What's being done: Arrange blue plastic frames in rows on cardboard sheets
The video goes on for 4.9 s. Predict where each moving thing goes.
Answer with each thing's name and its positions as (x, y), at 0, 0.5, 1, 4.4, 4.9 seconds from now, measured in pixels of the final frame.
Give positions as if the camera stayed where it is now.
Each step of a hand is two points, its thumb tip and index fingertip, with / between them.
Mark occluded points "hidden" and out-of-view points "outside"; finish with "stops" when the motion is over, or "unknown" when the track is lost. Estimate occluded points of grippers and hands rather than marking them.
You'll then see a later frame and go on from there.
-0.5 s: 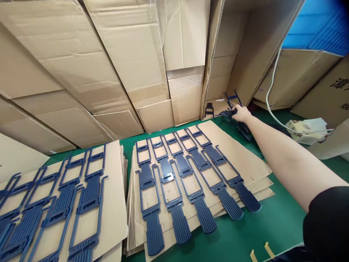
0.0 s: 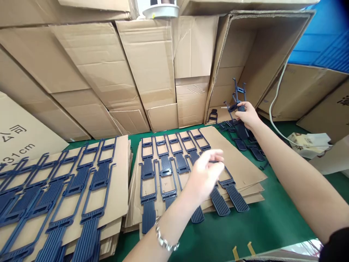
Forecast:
blue plastic frame: (234, 108) (224, 117) (223, 143) (220, 142) (220, 142)
blue plastic frame: (240, 102) (198, 144) (184, 159) (251, 173) (251, 173)
left hand: (221, 163)/(222, 153) (201, 144)/(204, 144) (184, 159)/(186, 156) (144, 247)/(140, 230) (143, 235)/(135, 220)
right hand: (236, 117)/(236, 107) (229, 141)/(230, 124) (227, 151)/(226, 142) (258, 171)/(255, 164) (259, 170)/(256, 165)

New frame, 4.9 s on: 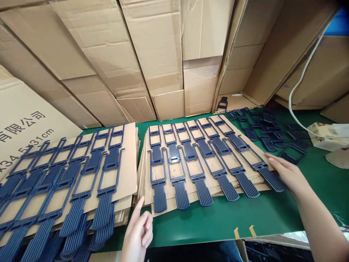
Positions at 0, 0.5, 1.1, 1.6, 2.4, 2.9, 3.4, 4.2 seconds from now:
blue plastic frame: (225, 130) (225, 130) (225, 130) (225, 130) (231, 134) (236, 132) (239, 129) (235, 119)
blue plastic frame: (256, 162) (256, 162) (256, 162) (256, 162) (267, 171) (272, 169) (276, 165) (277, 153)
cardboard sheet with rows of blue frames: (203, 156) (203, 156) (203, 156) (205, 163) (207, 169) (211, 165) (214, 159) (209, 155)
left hand: (150, 210)/(143, 198) (140, 209)/(143, 202) (151, 207)/(146, 221) (151, 211)/(144, 228) (151, 215)/(151, 217) (158, 211)/(155, 199) (163, 201)/(154, 191) (149, 196)/(145, 183)
right hand: (268, 159)/(265, 154) (266, 158)/(263, 152) (269, 154)/(262, 151) (275, 157)/(268, 154) (262, 152)/(270, 162) (270, 154)/(267, 157) (273, 150)/(267, 147) (274, 136)/(266, 133)

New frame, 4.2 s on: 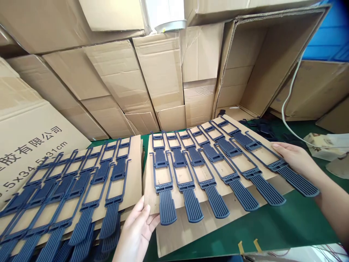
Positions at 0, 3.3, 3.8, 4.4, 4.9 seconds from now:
blue plastic frame: (232, 131) (125, 149) stops
blue plastic frame: (273, 162) (122, 188) stops
cardboard sheet with rows of blue frames: (210, 164) (84, 182) stops
cardboard sheet marked FSC: hidden (218, 131) (229, 130) (213, 159) (209, 159)
left hand: (155, 203)/(150, 192) outside (189, 200)/(186, 184) (189, 199)/(189, 189) (185, 194)/(187, 190)
right hand: (271, 147)/(263, 144) (248, 145)/(235, 137) (229, 164)/(223, 150) (211, 183)/(205, 176) (204, 197)/(200, 180)

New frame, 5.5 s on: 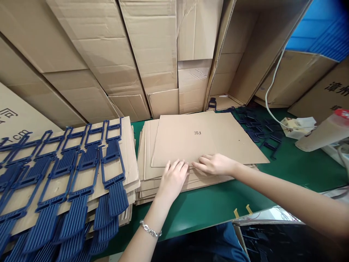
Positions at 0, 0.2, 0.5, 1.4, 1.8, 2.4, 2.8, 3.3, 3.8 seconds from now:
cardboard sheet marked FSC: (203, 139) (202, 140) (202, 138) (202, 138) (205, 132) (203, 134) (210, 114) (212, 117) (219, 89)
plain cardboard sheet: (189, 151) (189, 151) (189, 151) (189, 151) (189, 151) (189, 140) (189, 119) (191, 124) (197, 100)
plain cardboard sheet: hidden hidden hidden hidden hidden hidden (188, 150) (188, 145) (191, 124)
left hand: (185, 174)/(187, 166) (184, 170)/(186, 164) (181, 169)/(183, 162) (186, 182)/(181, 173) (177, 176)/(177, 172) (177, 167)/(175, 160) (178, 184)/(178, 178) (178, 163)/(178, 163) (198, 124)/(201, 129)
right hand: (201, 167)/(194, 165) (200, 170)/(197, 161) (210, 162)/(202, 159) (199, 166)/(195, 162) (203, 156)/(195, 155) (196, 159)/(195, 157) (204, 120)/(204, 121) (207, 125)/(205, 125) (215, 92)/(213, 91)

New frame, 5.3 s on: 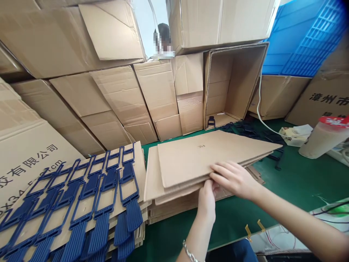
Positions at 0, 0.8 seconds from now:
plain cardboard sheet: (197, 167) (198, 176)
plain cardboard sheet: (196, 178) (200, 185)
left hand: (211, 177)/(219, 173) (199, 195)/(209, 196)
right hand: (217, 177)/(212, 174) (227, 170)/(224, 172)

